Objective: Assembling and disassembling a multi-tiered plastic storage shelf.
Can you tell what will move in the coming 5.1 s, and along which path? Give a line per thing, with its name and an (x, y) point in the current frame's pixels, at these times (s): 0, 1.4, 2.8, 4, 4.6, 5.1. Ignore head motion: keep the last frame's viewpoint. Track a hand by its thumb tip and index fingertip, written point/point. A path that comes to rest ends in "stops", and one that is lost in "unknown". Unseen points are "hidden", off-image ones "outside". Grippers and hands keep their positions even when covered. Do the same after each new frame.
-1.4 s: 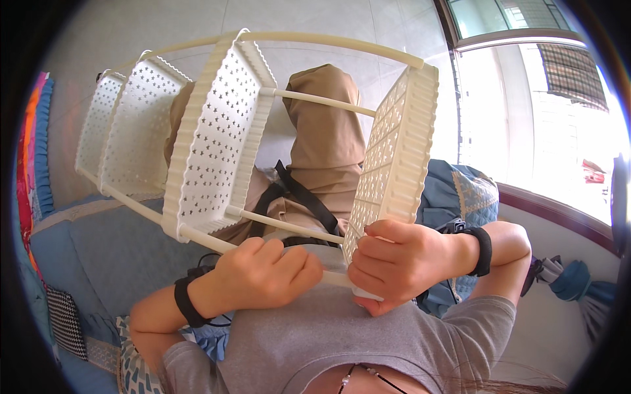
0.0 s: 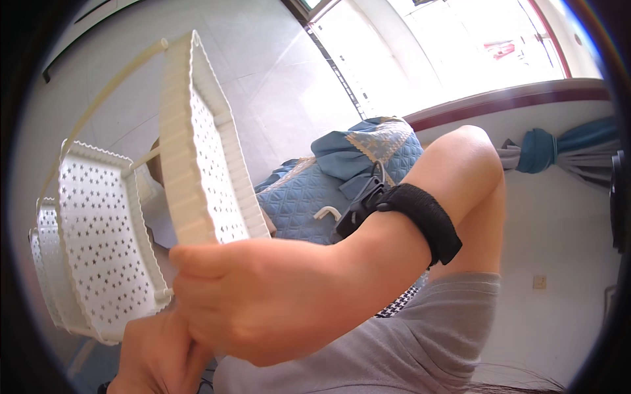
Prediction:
white multi-tier plastic shelf frame: (107, 241) (96, 224) (82, 230) (69, 190) (86, 247) (78, 266)
white perforated shallow plastic tray: (207, 158) (231, 162) (145, 157) (267, 99) (285, 121) (261, 198)
left hand: (212, 331)/(200, 323) (178, 375)/(159, 364) (146, 258)/(145, 251) (122, 198)/(119, 189) (206, 277)/(153, 271) (264, 301)/(227, 306)
right hand: (246, 326)/(239, 306) (279, 348)/(267, 321) (218, 252)/(171, 157) (284, 153)/(289, 136) (333, 175)/(337, 164) (277, 321)/(286, 287)

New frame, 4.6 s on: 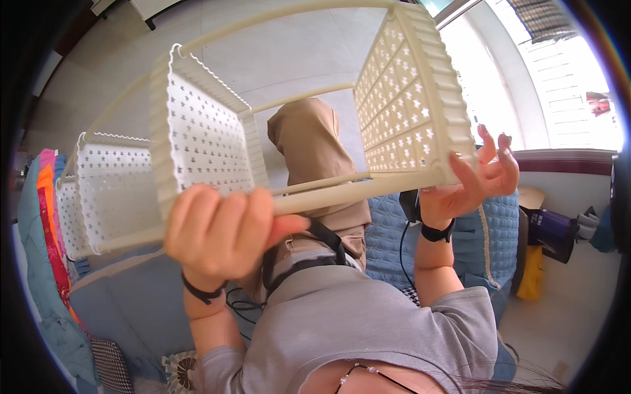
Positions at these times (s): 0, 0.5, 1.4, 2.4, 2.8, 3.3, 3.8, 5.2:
white multi-tier plastic shelf frame: (202, 143) (183, 158) (201, 162) (193, 152) (186, 145) (224, 127) (255, 92) (204, 176)
white perforated shallow plastic tray: (409, 103) (378, 156) (385, 183) (376, 175) (351, 203) (368, 178) (412, 201) (350, 169)
left hand: (304, 209)/(256, 188) (343, 254)/(309, 245) (308, 277)/(301, 279) (261, 226)/(272, 228) (278, 241)/(281, 223) (237, 193)/(245, 189) (293, 128)/(305, 125) (323, 260)/(310, 245)
right hand: (440, 160)/(445, 151) (348, 274)/(372, 242) (364, 302)/(367, 276) (376, 257)/(370, 221) (365, 150)/(362, 143) (447, 56)/(416, 67) (445, 87)/(428, 95) (341, 265)/(354, 244)

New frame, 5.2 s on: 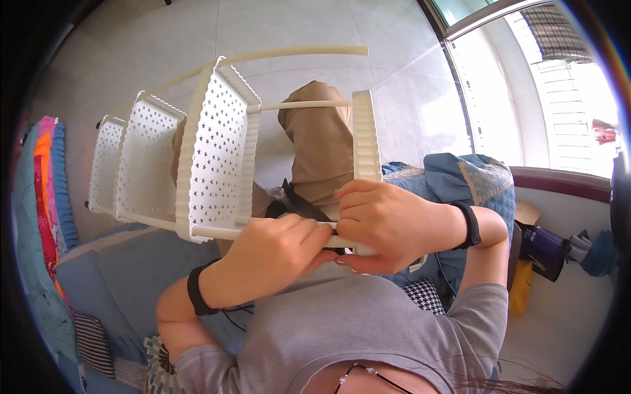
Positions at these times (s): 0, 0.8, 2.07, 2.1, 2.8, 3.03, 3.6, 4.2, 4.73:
white multi-tier plastic shelf frame: (215, 153) (218, 159) (223, 152) (224, 153) (204, 150) (201, 150) (201, 146) (172, 156) (178, 134)
white perforated shallow plastic tray: (367, 163) (382, 177) (355, 163) (354, 160) (331, 119) (330, 108) (322, 106) (315, 88) (318, 82)
left hand: (328, 251)/(318, 235) (324, 275)/(307, 272) (323, 225)/(296, 211) (324, 220)/(295, 202) (340, 183)/(340, 175) (345, 185)/(339, 158) (343, 192)/(348, 186) (233, 91)/(234, 70) (274, 102)/(253, 88)
right hand: (347, 257)/(363, 237) (355, 293)/(366, 271) (342, 251)/(345, 222) (341, 244)/(345, 212) (341, 172)/(357, 164) (358, 142)/(360, 157) (372, 143)/(376, 166) (354, 165)/(356, 173) (351, 153)/(352, 152)

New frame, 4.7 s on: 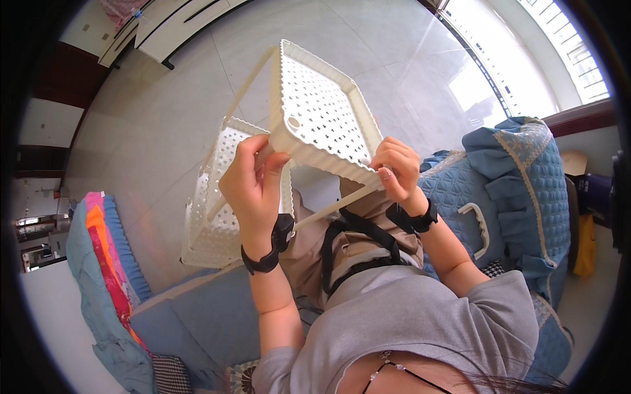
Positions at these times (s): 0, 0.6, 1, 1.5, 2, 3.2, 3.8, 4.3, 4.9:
white multi-tier plastic shelf frame: (222, 192) (222, 185) (223, 180) (244, 191) (247, 185) (225, 181) (244, 183) (250, 199) (243, 194)
white perforated shallow plastic tray: (325, 113) (341, 122) (339, 124) (340, 139) (340, 131) (339, 129) (345, 119) (383, 154) (361, 113)
left hand: (292, 146)/(271, 138) (284, 172)/(275, 164) (287, 183)/(281, 173) outside outside (286, 168)/(276, 146) (341, 203)/(332, 185) (361, 262)/(350, 245) (340, 188)/(329, 181)
right hand: (379, 166)/(381, 164) (392, 150)/(380, 142) (388, 153)/(380, 140) (381, 171)/(373, 151) (378, 159)/(371, 144) (378, 153)/(373, 146) (339, 217)/(321, 179) (374, 277)/(379, 241) (364, 208)/(345, 179)

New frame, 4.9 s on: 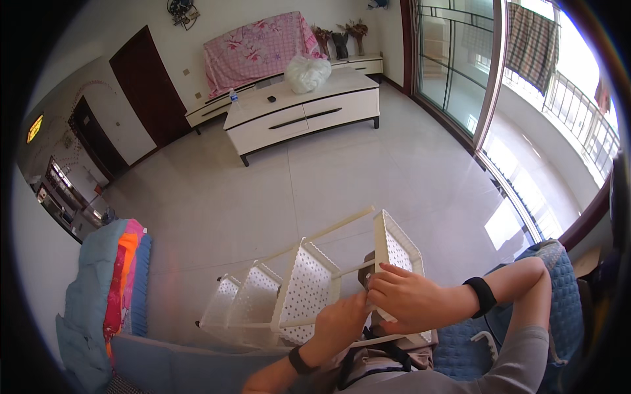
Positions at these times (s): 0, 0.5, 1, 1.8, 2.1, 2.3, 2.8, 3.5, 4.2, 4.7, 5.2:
white multi-tier plastic shelf frame: (304, 293) (290, 290) (292, 289) (287, 290) stops
white perforated shallow plastic tray: (397, 256) (379, 242) (381, 243) (382, 290) (391, 297) (393, 300) (393, 304) (400, 317) (401, 320) (401, 317) (399, 302)
left hand: (373, 306)/(367, 299) (359, 259)/(353, 256) (365, 264)/(363, 252) (346, 287)/(349, 274) (355, 295)/(355, 285) (355, 295)/(355, 285) (351, 290)/(350, 280) (349, 277)/(348, 265) (356, 273)/(352, 267) (357, 286)/(351, 287) (354, 291)/(345, 291)
right hand: (388, 319)/(379, 298) (378, 277)/(393, 253) (389, 279)/(400, 265) (383, 292)/(376, 268) (381, 297)/(358, 277) (376, 295)/(362, 279) (369, 289)/(360, 276) (364, 268)/(367, 264) (367, 261)/(363, 264) (372, 292)/(368, 277) (367, 303)/(357, 284)

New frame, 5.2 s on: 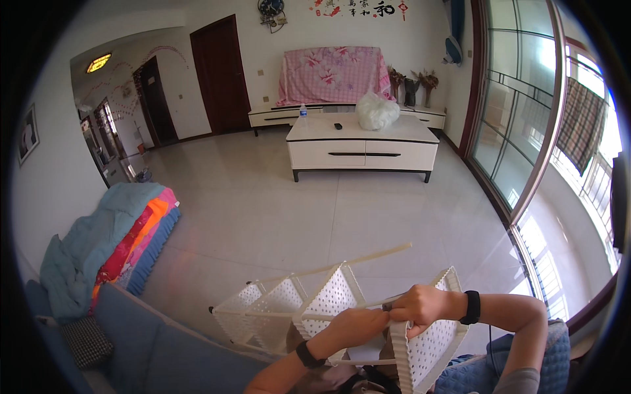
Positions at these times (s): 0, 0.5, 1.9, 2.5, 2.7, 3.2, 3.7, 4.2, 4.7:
white multi-tier plastic shelf frame: (328, 307) (330, 312) (317, 297) (272, 207) (291, 205) (375, 272) (376, 294) (386, 291) (386, 291)
white perforated shallow plastic tray: (429, 340) (422, 359) (469, 333) (480, 337) (479, 343) (480, 351) (478, 349) (453, 352) (453, 309)
left hand: (389, 322)/(382, 320) (392, 313)/(388, 312) (287, 276)/(291, 256) (229, 194)/(209, 188) (254, 196)/(233, 187) (348, 280)/(341, 273) (348, 315)/(344, 306) (377, 313)/(377, 298) (374, 367)/(395, 354)
right hand: (401, 334)/(396, 315) (410, 314)/(406, 308) (500, 283)/(491, 278) (523, 297)/(517, 287) (523, 304)/(517, 292) (522, 322)/(527, 304) (529, 329)/(535, 306) (474, 347)/(457, 331) (452, 359)/(446, 351)

